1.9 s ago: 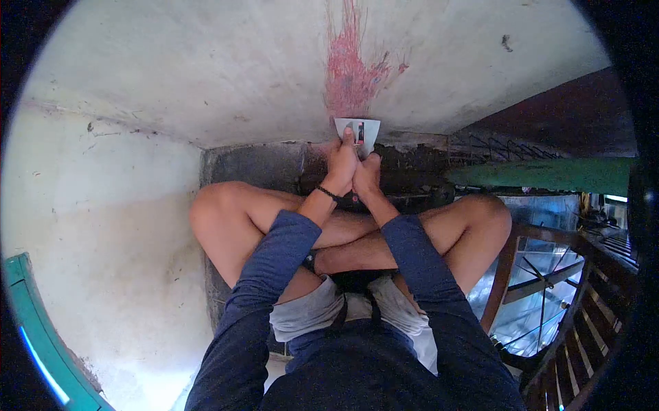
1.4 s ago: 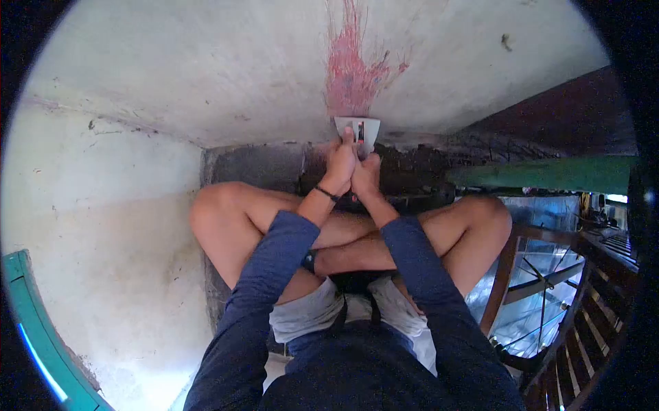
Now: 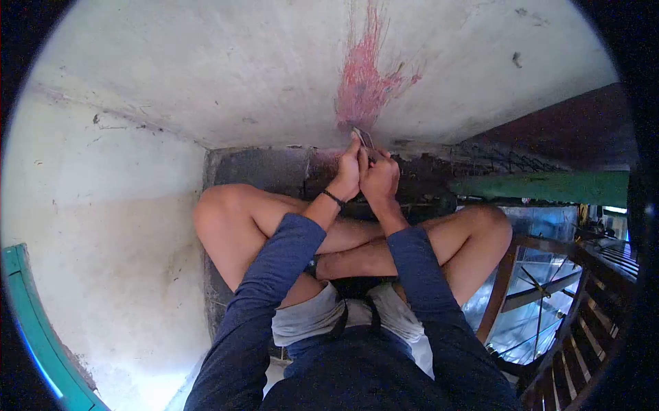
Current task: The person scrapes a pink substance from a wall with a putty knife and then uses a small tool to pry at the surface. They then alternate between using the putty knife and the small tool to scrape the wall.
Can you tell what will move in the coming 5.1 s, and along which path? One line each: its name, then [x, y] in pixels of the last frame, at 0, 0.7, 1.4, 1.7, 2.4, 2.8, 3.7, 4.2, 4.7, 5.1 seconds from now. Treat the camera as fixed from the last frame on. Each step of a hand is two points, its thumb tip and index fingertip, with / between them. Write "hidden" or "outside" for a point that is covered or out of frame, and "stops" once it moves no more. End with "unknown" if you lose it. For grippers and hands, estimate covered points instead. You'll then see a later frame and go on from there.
metal putty knife: [368, 147] [366, 148] [362, 147] [363, 145] [368, 129] [372, 138] stops
left hand: [353, 133]/[371, 147] [353, 132]/[369, 150] [351, 135]/[365, 155] [349, 138]/[361, 157] [362, 127]/[378, 140] [375, 140]/[375, 138] [391, 140]/[381, 141] stops
right hand: [361, 152]/[367, 154] [361, 154]/[368, 153] [361, 153]/[370, 156] [361, 153]/[370, 156] [371, 141]/[372, 131] [373, 143]/[368, 126] [371, 145]/[371, 133] [371, 144]/[372, 134] [372, 150]/[375, 144] [373, 149]/[374, 142]

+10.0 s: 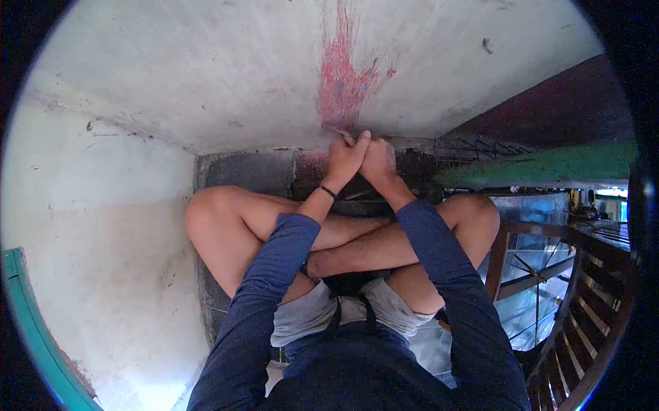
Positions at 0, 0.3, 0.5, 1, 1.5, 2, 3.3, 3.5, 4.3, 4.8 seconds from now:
left hand: [368, 136]/[357, 146] [369, 136]/[354, 145] [367, 136]/[354, 144] [366, 135]/[356, 150] [360, 135]/[359, 151] [336, 132]/[343, 139] [337, 131]/[343, 142] [337, 130]/[343, 142] [338, 126]/[348, 137] [335, 124]/[347, 131]
right hand: [356, 147]/[362, 150] [355, 144]/[360, 147] [354, 147]/[360, 149] [354, 151]/[362, 152] [345, 147]/[352, 153] [338, 144]/[338, 155] [338, 142]/[340, 156] [339, 141]/[340, 153] [341, 138]/[343, 150] [342, 135]/[348, 146]

